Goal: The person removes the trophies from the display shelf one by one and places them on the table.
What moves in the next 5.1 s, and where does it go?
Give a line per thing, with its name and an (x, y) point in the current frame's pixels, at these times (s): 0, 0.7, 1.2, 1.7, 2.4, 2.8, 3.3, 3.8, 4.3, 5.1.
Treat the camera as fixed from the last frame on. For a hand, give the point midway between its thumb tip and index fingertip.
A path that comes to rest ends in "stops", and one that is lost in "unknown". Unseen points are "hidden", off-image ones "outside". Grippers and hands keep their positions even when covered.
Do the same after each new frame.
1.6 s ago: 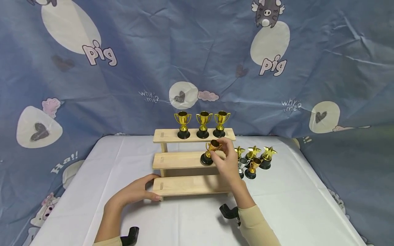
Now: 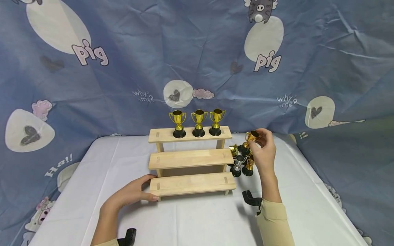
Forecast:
bronze cup trophy: (249, 142) (264, 144) (268, 146) (268, 149) (264, 158) (263, 164) stops
right hand: (249, 135) (263, 138) (267, 140) (265, 145) (261, 152) (261, 157) (261, 157) (261, 158) (261, 157) (257, 144)

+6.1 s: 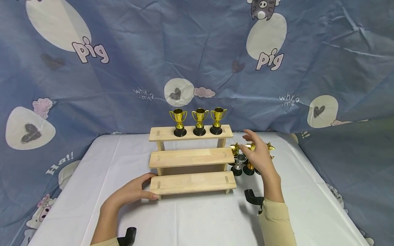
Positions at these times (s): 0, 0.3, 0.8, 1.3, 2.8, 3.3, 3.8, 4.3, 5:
gold cup trophy: (217, 121) (217, 121) (217, 121) (217, 121) (217, 122) (218, 123) (218, 122) (225, 126) (234, 133)
right hand: (237, 137) (232, 137) (229, 137) (226, 131) (217, 118) (217, 118) (217, 118) (226, 120) (236, 128)

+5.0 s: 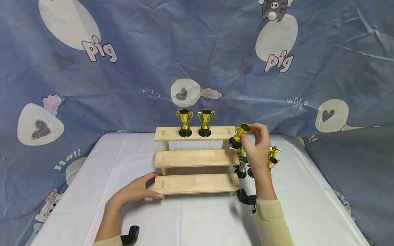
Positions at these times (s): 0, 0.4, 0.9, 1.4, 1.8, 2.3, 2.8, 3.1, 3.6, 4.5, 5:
gold cup trophy: (240, 135) (243, 139) (247, 140) (246, 143) (250, 145) (253, 149) (253, 156) (251, 159) (254, 164) (250, 177) (250, 178)
right hand: (242, 131) (245, 134) (249, 135) (247, 137) (251, 139) (250, 140) (249, 148) (248, 152) (251, 156) (245, 172) (245, 177)

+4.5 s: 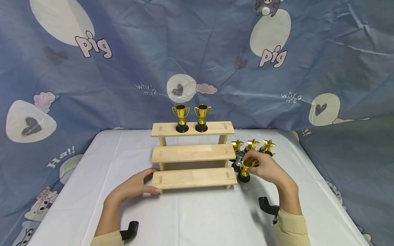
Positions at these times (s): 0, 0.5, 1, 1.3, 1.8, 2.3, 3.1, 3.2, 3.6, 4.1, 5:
right hand: (241, 166) (241, 170) (239, 171) (239, 168) (238, 154) (224, 133) (211, 120) (209, 119) (204, 115) (203, 114) (201, 117)

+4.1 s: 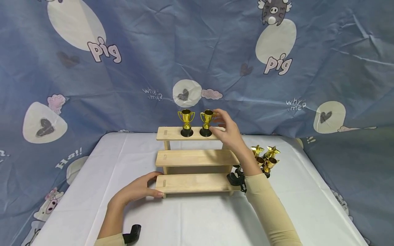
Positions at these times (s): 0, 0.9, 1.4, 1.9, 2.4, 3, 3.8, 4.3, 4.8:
gold cup trophy: (207, 123) (208, 123) (210, 125) (214, 127) (219, 129) (227, 132) (236, 140) (243, 145) (253, 150)
right hand: (208, 119) (206, 121) (208, 120) (214, 121) (220, 123) (227, 127) (238, 135) (245, 139) (255, 143)

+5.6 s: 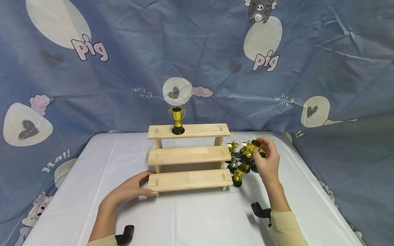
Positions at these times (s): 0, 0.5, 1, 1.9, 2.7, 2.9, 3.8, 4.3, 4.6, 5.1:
gold cup trophy: (251, 152) (255, 156) (260, 158) (251, 169) (250, 172) stops
right hand: (252, 144) (253, 149) (259, 151) (250, 163) (248, 167) (247, 166) (249, 162) (250, 157) (250, 156) (249, 151)

